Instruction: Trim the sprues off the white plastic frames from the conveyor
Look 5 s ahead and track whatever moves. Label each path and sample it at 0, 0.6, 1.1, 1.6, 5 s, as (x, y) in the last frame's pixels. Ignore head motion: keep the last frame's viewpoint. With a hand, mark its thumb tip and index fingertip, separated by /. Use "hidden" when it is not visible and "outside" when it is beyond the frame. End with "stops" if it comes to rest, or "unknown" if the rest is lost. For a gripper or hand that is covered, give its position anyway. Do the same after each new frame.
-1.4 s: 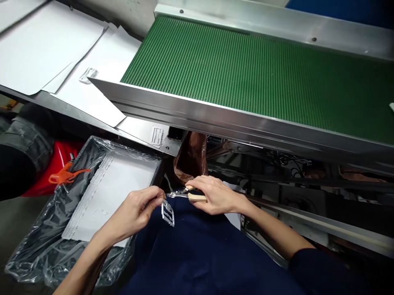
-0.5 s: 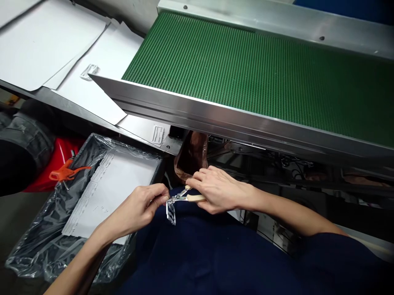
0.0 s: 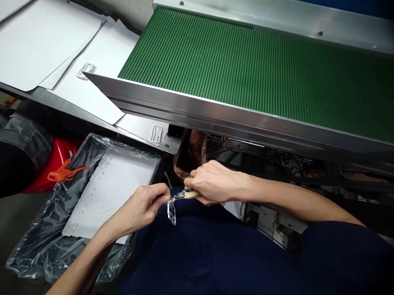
beige-handled cutting pliers: (185, 195) (197, 182) (196, 183) (197, 184) hidden
white plastic frame: (172, 211) (171, 199) (172, 203) (171, 204) hidden
left hand: (169, 196)/(166, 203) (168, 181)/(180, 183) (169, 179)/(187, 196) (169, 180)/(188, 188) unknown
right hand: (195, 194)/(197, 190) (204, 185)/(202, 180) (205, 187)/(200, 179) (204, 186)/(201, 184) unknown

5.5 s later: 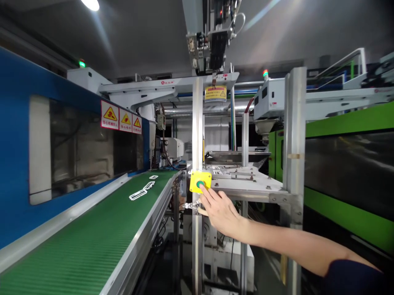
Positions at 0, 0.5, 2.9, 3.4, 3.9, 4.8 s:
beige-handled cutting pliers: (195, 206) outside outside outside outside hidden
right hand: (212, 208)/(201, 197) outside unknown

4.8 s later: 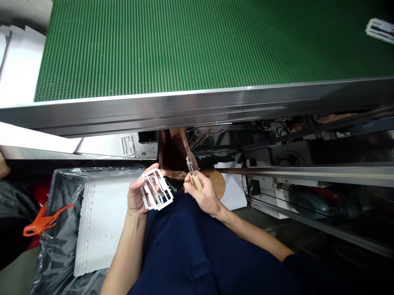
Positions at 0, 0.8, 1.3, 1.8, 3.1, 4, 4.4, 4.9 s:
beige-handled cutting pliers: (193, 175) (187, 175) (186, 173) (178, 174) (184, 175) (181, 172) stops
white plastic frame: (151, 193) (148, 190) (149, 191) (153, 194) (149, 196) (154, 202) (155, 201) (155, 198)
white plastic frame: (160, 188) (157, 185) (158, 186) (164, 188) (168, 181) (172, 180) stops
left hand: (143, 181)/(156, 165) (143, 177)/(153, 164) (143, 178)/(153, 164) (152, 177)/(161, 164) (163, 188)/(163, 192) (165, 181)/(164, 182) stops
right hand: (185, 184)/(187, 182) (181, 186)/(183, 183) (179, 185)/(181, 182) (169, 189)/(173, 182) (176, 185)/(179, 178) (170, 187)/(176, 175) stops

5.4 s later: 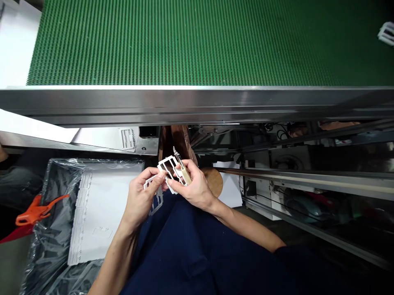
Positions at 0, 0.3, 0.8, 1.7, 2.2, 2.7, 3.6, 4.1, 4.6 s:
beige-handled cutting pliers: (182, 166) (180, 166) (181, 165) (193, 154) (200, 152) (199, 153) (193, 158) (188, 158) (185, 157)
white plastic frame: (154, 195) (153, 193) (154, 193) (156, 195) (158, 208) (157, 208) (114, 198) (107, 202) (106, 198)
white plastic frame: (172, 174) (171, 172) (172, 173) (179, 184) (183, 184) (182, 184) (124, 168) (117, 170) (115, 169)
left hand: (165, 175)/(165, 175) (165, 174)/(164, 175) (165, 174)/(165, 174) (171, 175)/(174, 176) (173, 187)/(176, 180) (173, 187)/(174, 180) (122, 177)/(121, 174) (116, 181)/(114, 176) (114, 179)/(113, 175)
right hand: (170, 181)/(177, 169) (169, 180)/(177, 167) (169, 179)/(177, 167) (178, 171)/(184, 164) (183, 166)/(190, 163) (182, 166)/(188, 164) (178, 167)/(179, 162) (174, 169)/(175, 164) (171, 168)/(172, 163)

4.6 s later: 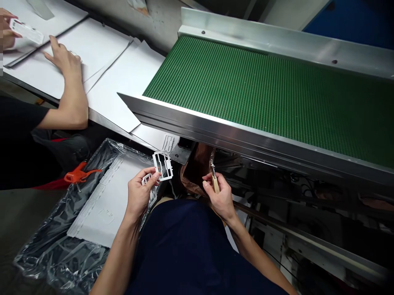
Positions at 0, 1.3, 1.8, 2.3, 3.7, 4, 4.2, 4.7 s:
beige-handled cutting pliers: (214, 177) hidden hidden (161, 171) (144, 130) stops
white plastic frame: (148, 187) hidden hidden hidden hidden hidden (112, 217) (147, 198)
white plastic frame: (163, 166) hidden hidden hidden (110, 215) (109, 212) (112, 206) (163, 183)
white plastic frame: hidden hidden hidden hidden (116, 168) (125, 177) (129, 182) (180, 181)

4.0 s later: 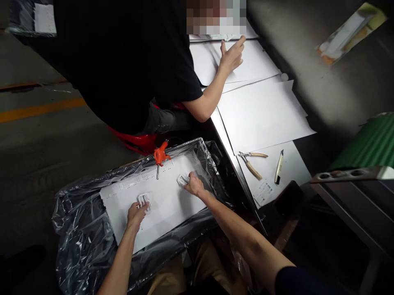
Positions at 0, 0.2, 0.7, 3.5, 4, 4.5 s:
white plastic frame: hidden (155, 222) outside hidden hidden hidden
white plastic frame: (144, 202) (161, 208) outside hidden hidden hidden
white plastic frame: (183, 180) (192, 196) outside hidden hidden hidden
left hand: (148, 202)/(143, 203) (167, 204)/(166, 206) outside unknown
right hand: (185, 187)/(188, 178) (189, 201)/(193, 191) outside unknown

